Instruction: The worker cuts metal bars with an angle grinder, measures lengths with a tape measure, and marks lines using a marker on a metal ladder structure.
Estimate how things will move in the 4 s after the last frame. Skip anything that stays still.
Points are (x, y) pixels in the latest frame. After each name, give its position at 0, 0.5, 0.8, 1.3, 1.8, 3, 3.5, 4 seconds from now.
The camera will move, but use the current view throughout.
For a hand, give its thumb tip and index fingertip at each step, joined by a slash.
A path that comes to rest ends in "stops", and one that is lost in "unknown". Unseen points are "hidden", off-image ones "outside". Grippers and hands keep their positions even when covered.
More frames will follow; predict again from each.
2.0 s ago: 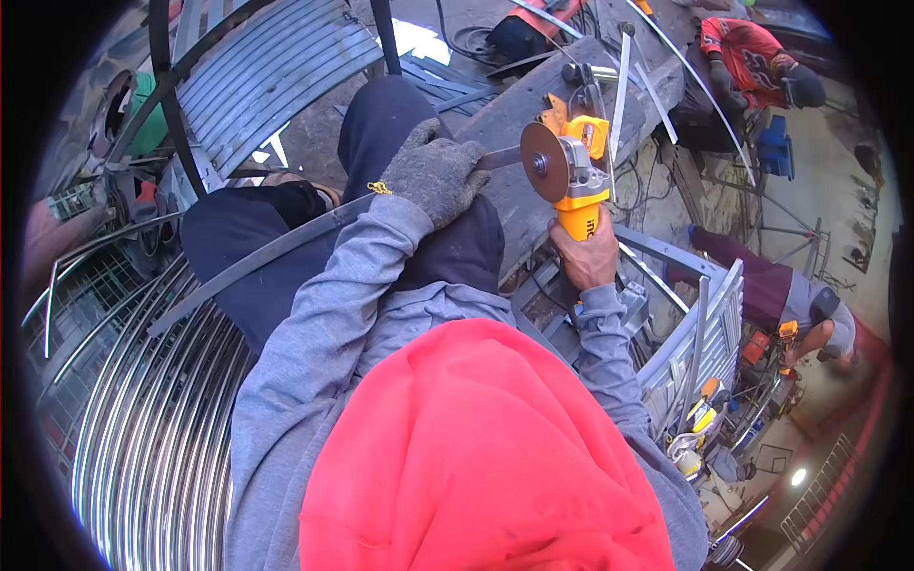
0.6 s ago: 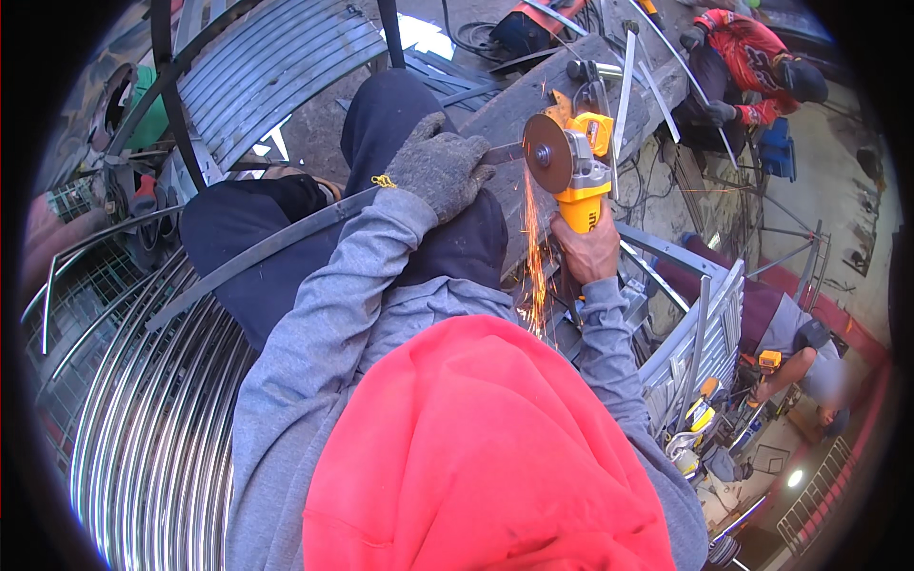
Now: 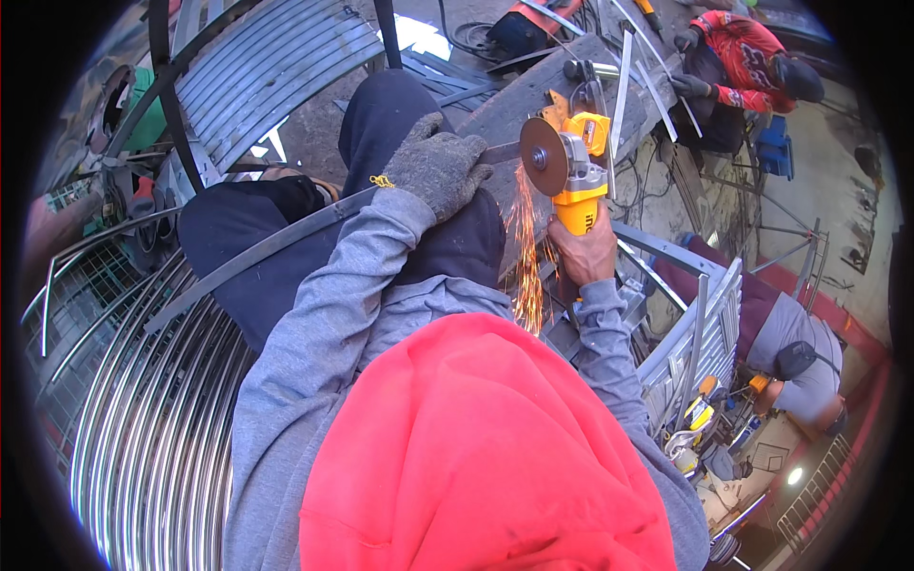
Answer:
yellow angle grinder: (573, 188) (574, 196) (574, 201) (575, 209) (575, 187) (576, 200) stops
right hand: (554, 216)/(582, 205) (555, 224)/(583, 214) (555, 229)/(584, 218) (558, 236)/(585, 223) (556, 216)/(584, 203) (556, 229)/(585, 219) stops

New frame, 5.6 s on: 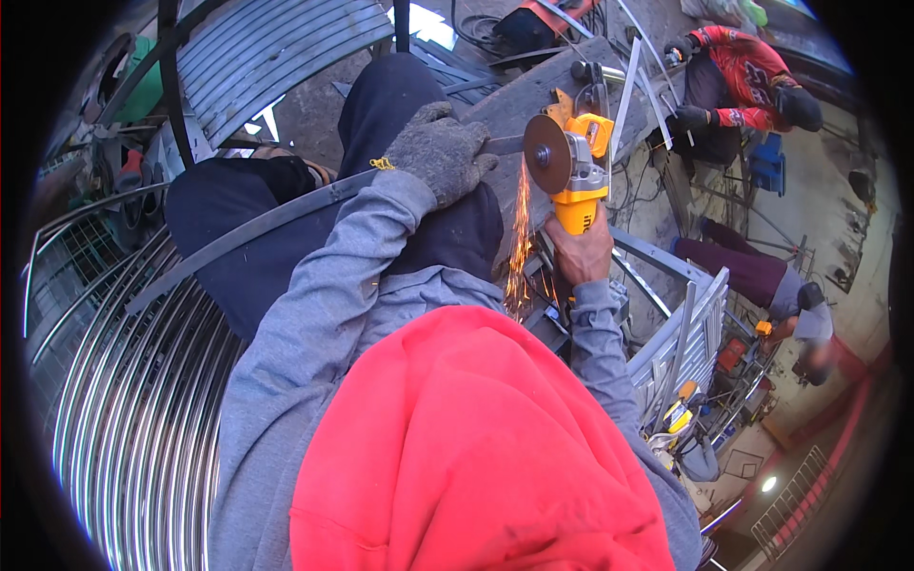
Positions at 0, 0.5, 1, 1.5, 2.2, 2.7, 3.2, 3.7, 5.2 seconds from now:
yellow angle grinder: (573, 188) (573, 194) (573, 197) (572, 197) (573, 193) (572, 197) (586, 200) (570, 184) (570, 220)
long flat metal bar: (300, 206) (300, 206) (300, 205) (301, 205) (302, 204) (299, 207) (302, 205) (303, 203) (326, 191)
left hand: (492, 161)/(475, 145) (492, 162)/(475, 145) (491, 162)/(474, 145) (491, 162)/(477, 140) (491, 161)/(481, 138) (492, 160)/(478, 141) (495, 163)/(480, 141) (490, 164)/(479, 139) (521, 281)/(525, 264)
right hand: (552, 215)/(581, 204) (551, 221)/(581, 210) (552, 222)/(582, 212) (551, 222)/(580, 213) (551, 218)/(581, 206) (551, 223)/(582, 210) (560, 219)/(586, 210) (551, 212)/(579, 200) (562, 239)/(543, 231)

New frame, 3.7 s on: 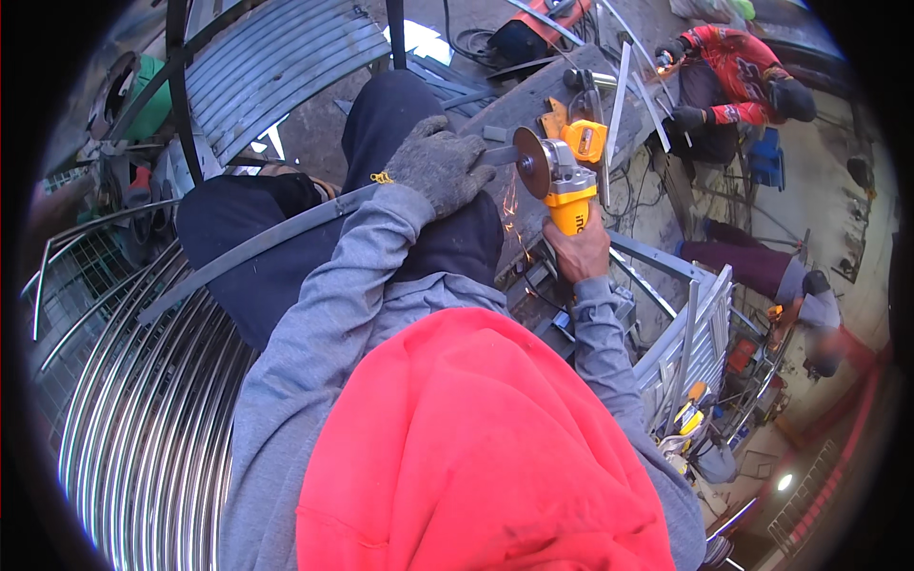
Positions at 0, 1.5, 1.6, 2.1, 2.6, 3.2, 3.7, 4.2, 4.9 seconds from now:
yellow angle grinder: (567, 191) (587, 230) (579, 233) (558, 236) (558, 236) (554, 204) (549, 199) stops
long flat metal bar: (310, 218) (332, 207) stops
left hand: (488, 176)/(476, 152) (523, 288)/(526, 272) (524, 286)/(528, 269) (528, 282)/(530, 263) (530, 278)/(530, 263) (534, 254)/(539, 243) (495, 146)/(496, 114) (500, 122)/(501, 111) (504, 97)/(494, 91)
right hand: (550, 220)/(577, 207) (562, 246)/(543, 239) (557, 250)/(536, 244) (544, 259)/(526, 257) (530, 262)/(524, 254) (521, 233)/(544, 219) (513, 232)/(539, 218) (525, 237)/(554, 226) (523, 228)/(552, 220)

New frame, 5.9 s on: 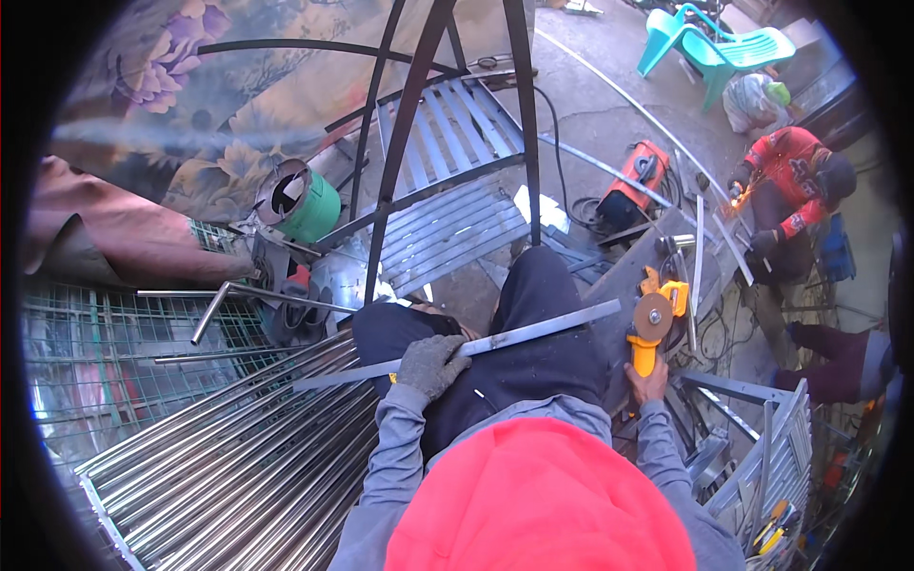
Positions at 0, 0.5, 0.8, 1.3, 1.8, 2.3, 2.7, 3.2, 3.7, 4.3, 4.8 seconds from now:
long flat metal bar: (460, 350) (426, 283) (417, 287) (423, 283) (391, 307) (340, 227) (344, 254) (419, 274) (390, 305) (401, 249) (428, 244)
left hand: (468, 365)/(460, 342) (422, 308)/(430, 312) (404, 300)/(425, 302) (418, 316)/(401, 296) (391, 328)/(381, 307) (332, 252)/(339, 226) (344, 276)/(348, 253) (424, 284)/(415, 280) (399, 310)/(388, 304) (439, 244)/(428, 234) (456, 241)/(443, 223)
right hand: (625, 369)/(652, 354) (626, 370)/(651, 359) (626, 371)/(651, 359) (628, 367)/(653, 357) (648, 370)/(670, 364) (451, 259)/(455, 222) (417, 267)/(416, 250) (480, 285)/(476, 259) (536, 353)/(538, 341) (529, 349)/(529, 332) (522, 357)/(519, 339)

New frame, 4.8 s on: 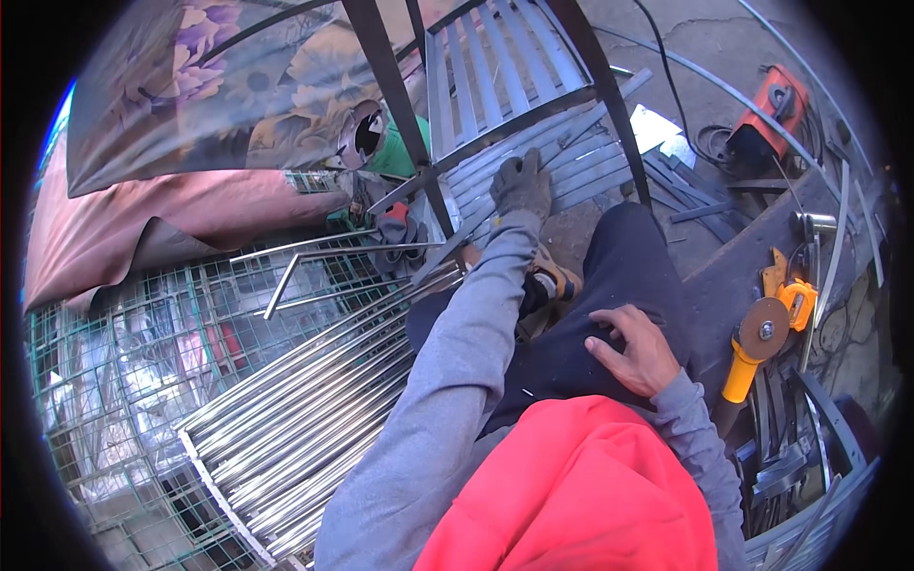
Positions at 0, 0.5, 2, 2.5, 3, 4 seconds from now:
yellow-orange tape measure: (800, 303) (800, 303) (801, 267) (826, 254) (640, 323) hidden
left hand: (547, 176)/(532, 153) (570, 251)/(562, 222) (578, 275)/(578, 270) (595, 267)/(596, 240) (578, 354)/(620, 301) (309, 209)/(320, 183)
right hand: (594, 346)/(597, 319) (592, 340)/(599, 317) (791, 272)/(798, 270) (826, 274)/(822, 236) (582, 355)/(597, 256) unknown

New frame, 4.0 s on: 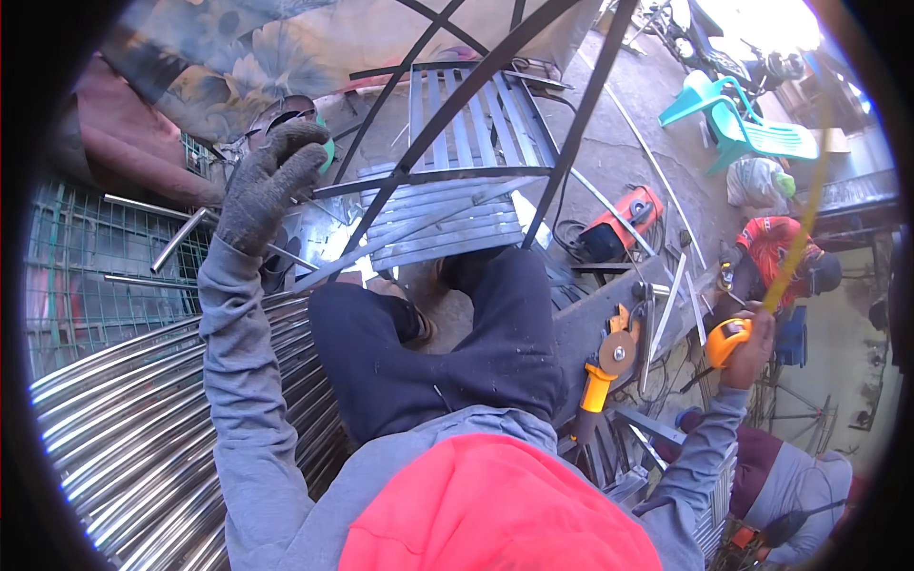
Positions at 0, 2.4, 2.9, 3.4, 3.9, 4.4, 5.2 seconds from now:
yellow-orange tape measure: (730, 343) hidden (567, 35) (576, 63) (574, 72) (582, 92) (583, 98)
left hand: (318, 150)/(327, 135) (405, 63)/(399, 64) stops

